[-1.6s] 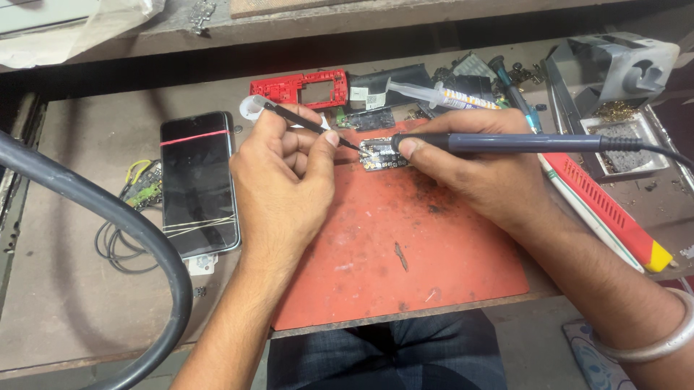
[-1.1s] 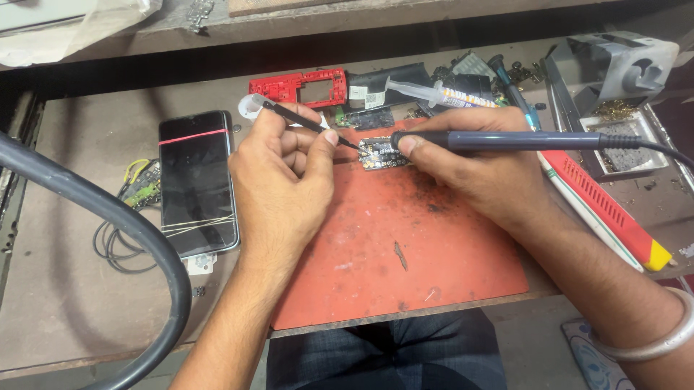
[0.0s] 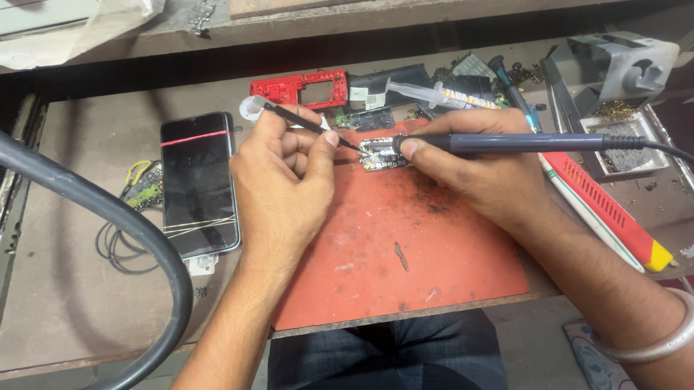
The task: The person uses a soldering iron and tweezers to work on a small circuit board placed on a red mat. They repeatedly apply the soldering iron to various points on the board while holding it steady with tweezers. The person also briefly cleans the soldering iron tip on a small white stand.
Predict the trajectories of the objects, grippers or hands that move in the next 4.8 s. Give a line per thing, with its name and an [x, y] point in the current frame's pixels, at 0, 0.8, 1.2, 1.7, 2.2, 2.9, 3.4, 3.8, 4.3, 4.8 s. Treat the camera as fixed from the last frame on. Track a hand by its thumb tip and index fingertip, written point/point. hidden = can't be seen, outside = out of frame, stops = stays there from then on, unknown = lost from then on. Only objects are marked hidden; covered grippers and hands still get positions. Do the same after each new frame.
right hand: [407, 148]/[408, 140] [422, 136]/[422, 135] [423, 148]/[425, 147] [422, 142]/[423, 141] [422, 140]/[419, 139] [420, 146]/[418, 137] [418, 143]/[420, 142] stops

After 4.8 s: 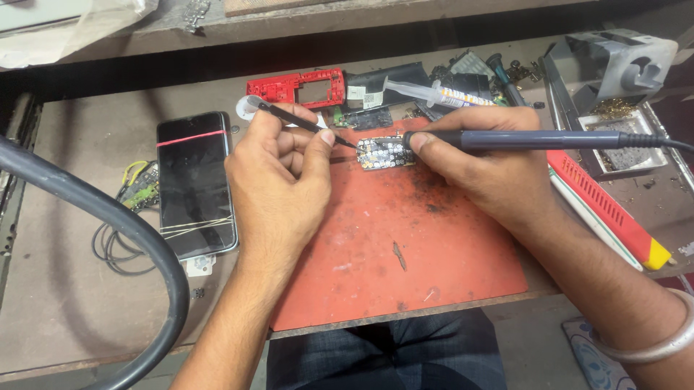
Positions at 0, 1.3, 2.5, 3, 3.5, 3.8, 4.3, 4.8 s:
right hand: [418, 142]/[420, 140] [419, 140]/[419, 136] [412, 155]/[415, 144] stops

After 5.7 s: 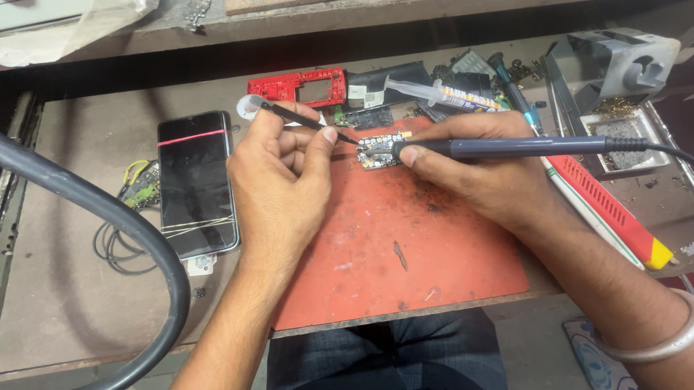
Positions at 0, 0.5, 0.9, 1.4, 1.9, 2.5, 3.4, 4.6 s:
right hand: [410, 156]/[411, 144] [412, 156]/[413, 143] [413, 155]/[413, 144] [419, 160]/[424, 157] [418, 161]/[423, 158] [417, 158]/[424, 156] [421, 166]/[420, 154] [418, 159]/[416, 151]

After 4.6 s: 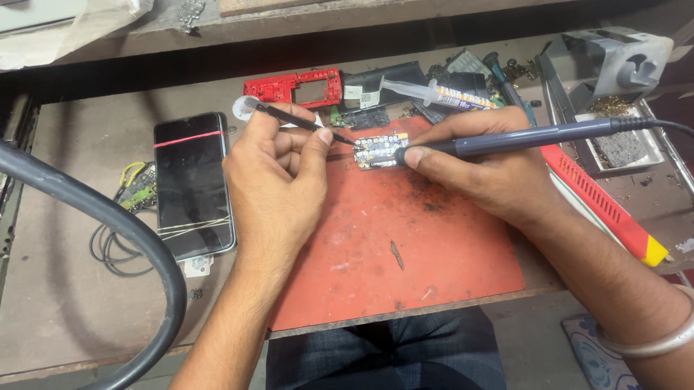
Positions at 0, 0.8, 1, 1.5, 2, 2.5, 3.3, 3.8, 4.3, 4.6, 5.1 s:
right hand: [413, 158]/[411, 150] [417, 161]/[417, 152] [415, 161]/[415, 152] [412, 164]/[410, 152] [423, 143]/[425, 144] [418, 148]/[420, 144] stops

